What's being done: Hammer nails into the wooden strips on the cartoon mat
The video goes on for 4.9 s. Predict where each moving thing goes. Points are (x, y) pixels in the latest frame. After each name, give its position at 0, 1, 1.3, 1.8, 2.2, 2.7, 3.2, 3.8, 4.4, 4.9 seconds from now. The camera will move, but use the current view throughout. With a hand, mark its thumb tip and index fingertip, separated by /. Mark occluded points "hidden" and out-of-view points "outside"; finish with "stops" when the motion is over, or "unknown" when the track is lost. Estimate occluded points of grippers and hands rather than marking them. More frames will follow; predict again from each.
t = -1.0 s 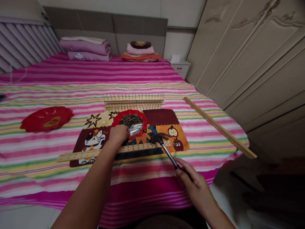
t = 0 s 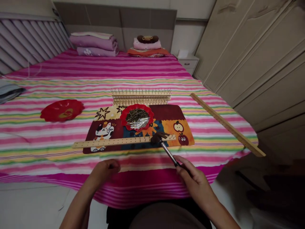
claw hammer with black grip: (170, 155) (171, 156) (171, 156) (162, 152) (152, 149) (173, 149) (173, 152) (169, 153) (170, 155) (168, 158)
left hand: (119, 169)/(115, 173) (133, 138)/(131, 138) (135, 139)/(133, 140) (134, 141)/(135, 141) (134, 142)/(135, 143) (132, 123)/(133, 124) (132, 122)/(131, 123) (124, 135)/(124, 132) (127, 157)/(127, 157) (124, 157)/(126, 159)
right hand: (178, 166)/(173, 157) (178, 168)/(173, 158) (178, 167)/(173, 157) (170, 163)/(165, 154) (162, 160)/(154, 151) (181, 161)/(176, 151) (181, 162)/(176, 153) (177, 166)/(172, 156) (177, 167)/(172, 157) (176, 169)/(170, 159)

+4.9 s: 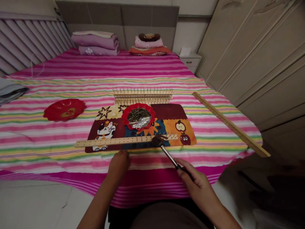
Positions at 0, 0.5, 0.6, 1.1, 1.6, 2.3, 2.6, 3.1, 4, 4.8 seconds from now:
claw hammer with black grip: (171, 157) (172, 158) (170, 158) (171, 158) (165, 153) (172, 146) (178, 149) (177, 149) (169, 153) (165, 154)
left hand: (126, 156)/(128, 158) (129, 156)/(130, 152) (129, 150)/(128, 147) (132, 136)/(130, 136) (133, 137)/(132, 137) (130, 134)/(130, 133) (135, 125)/(137, 125) (136, 121)/(135, 124) (130, 138)/(128, 139) (132, 140)/(132, 141)
right hand: (179, 169)/(173, 158) (179, 170)/(174, 158) (179, 170)/(173, 158) (179, 170)/(173, 158) (174, 165)/(168, 155) (179, 158)/(174, 147) (186, 161)/(181, 151) (185, 161)/(180, 152) (177, 166)/(172, 156) (174, 166)/(169, 156)

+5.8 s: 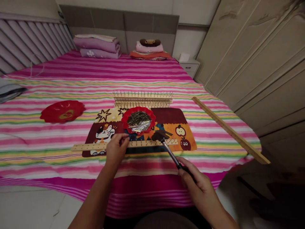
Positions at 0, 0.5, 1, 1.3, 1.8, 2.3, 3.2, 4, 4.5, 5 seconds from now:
claw hammer with black grip: (173, 155) (177, 159) (174, 160) (172, 161) (169, 162) (163, 160) (161, 156) (171, 158) (171, 160) (170, 161)
left hand: (128, 138)/(128, 137) (136, 130)/(136, 131) (131, 125)/(131, 123) (127, 136)/(126, 131) (127, 139)/(125, 139) (127, 141)/(126, 141) (126, 142)/(126, 139) (130, 126)/(130, 127) (132, 125)/(132, 127) (125, 126)/(124, 125)
right hand: (181, 170)/(175, 157) (185, 173)/(180, 160) (183, 175)/(178, 162) (181, 176)/(176, 164) (177, 176)/(172, 164) (172, 173)/(166, 163) (171, 169)/(165, 158) (180, 172)/(175, 161) (179, 174)/(173, 163) (178, 174)/(173, 163)

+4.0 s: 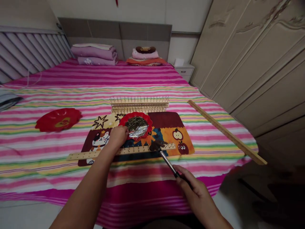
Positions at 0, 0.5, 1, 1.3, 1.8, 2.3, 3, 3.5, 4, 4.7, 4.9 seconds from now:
claw hammer with black grip: (169, 163) (168, 166) (168, 166) (163, 168) (160, 168) (155, 168) (149, 172) (177, 193) (177, 189) stops
perforated wooden strip, partly nailed: (122, 151) (122, 151) (122, 151) (122, 151) (122, 151) (122, 151) (120, 153) (131, 152) (163, 148) stops
left hand: (127, 131)/(127, 133) (129, 131)/(130, 132) (122, 132)/(120, 131) (115, 149)/(116, 145) (124, 151)/(123, 150) (124, 153)/(124, 153) (118, 155)/(118, 149) (128, 155)/(128, 150) (153, 153)/(155, 146) (133, 131)/(132, 134) (132, 131)/(131, 134)
right hand: (177, 177)/(172, 166) (177, 180)/(171, 169) (176, 180)/(171, 168) (172, 182)/(167, 171) (170, 182)/(165, 169) (163, 180)/(157, 169) (163, 188)/(154, 174) (188, 208)/(179, 198) (187, 203)/(181, 192) (187, 200)/(179, 192) (188, 200)/(179, 192)

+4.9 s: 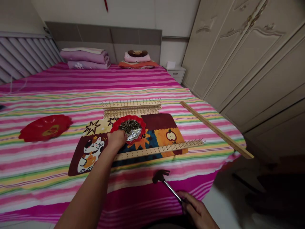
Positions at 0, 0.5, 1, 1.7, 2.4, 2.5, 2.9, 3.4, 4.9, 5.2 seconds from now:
claw hammer with black grip: (173, 190) (172, 190) (173, 190) (174, 191) (174, 193) (174, 192) (178, 155) (178, 160) (186, 170) (186, 171)
left hand: (126, 135)/(125, 138) (125, 136)/(124, 138) (130, 142)/(129, 138) (154, 146)/(153, 143) (154, 147)/(155, 147) (154, 147)/(155, 148) (155, 147)/(156, 149) (153, 148)/(154, 147) (147, 154)/(148, 155) (147, 152)/(149, 154)
right hand: (183, 201)/(175, 193) (183, 201)/(175, 194) (183, 201)/(175, 193) (184, 201)/(175, 195) (184, 204)/(175, 196) (184, 206)/(176, 195) (187, 168)/(181, 155) (188, 177)/(181, 162) (195, 187)/(189, 173) (195, 188)/(189, 173)

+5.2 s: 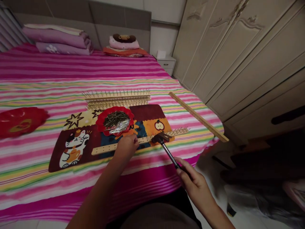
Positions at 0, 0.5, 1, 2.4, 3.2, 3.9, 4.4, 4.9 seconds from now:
claw hammer with black grip: (171, 156) (170, 156) (167, 157) (165, 163) (163, 166) (165, 165) stops
left hand: (135, 142)/(137, 144) (141, 139)/(143, 138) (142, 138)/(142, 137) (120, 131)/(122, 130) (119, 126)/(118, 126) (135, 140)/(133, 137) (133, 137)/(136, 136) (137, 136)/(137, 136)
right hand: (178, 169)/(173, 158) (177, 168)/(172, 158) (174, 170)/(169, 159) (172, 177)/(168, 166) (170, 179)/(165, 168) (172, 178)/(167, 168) stops

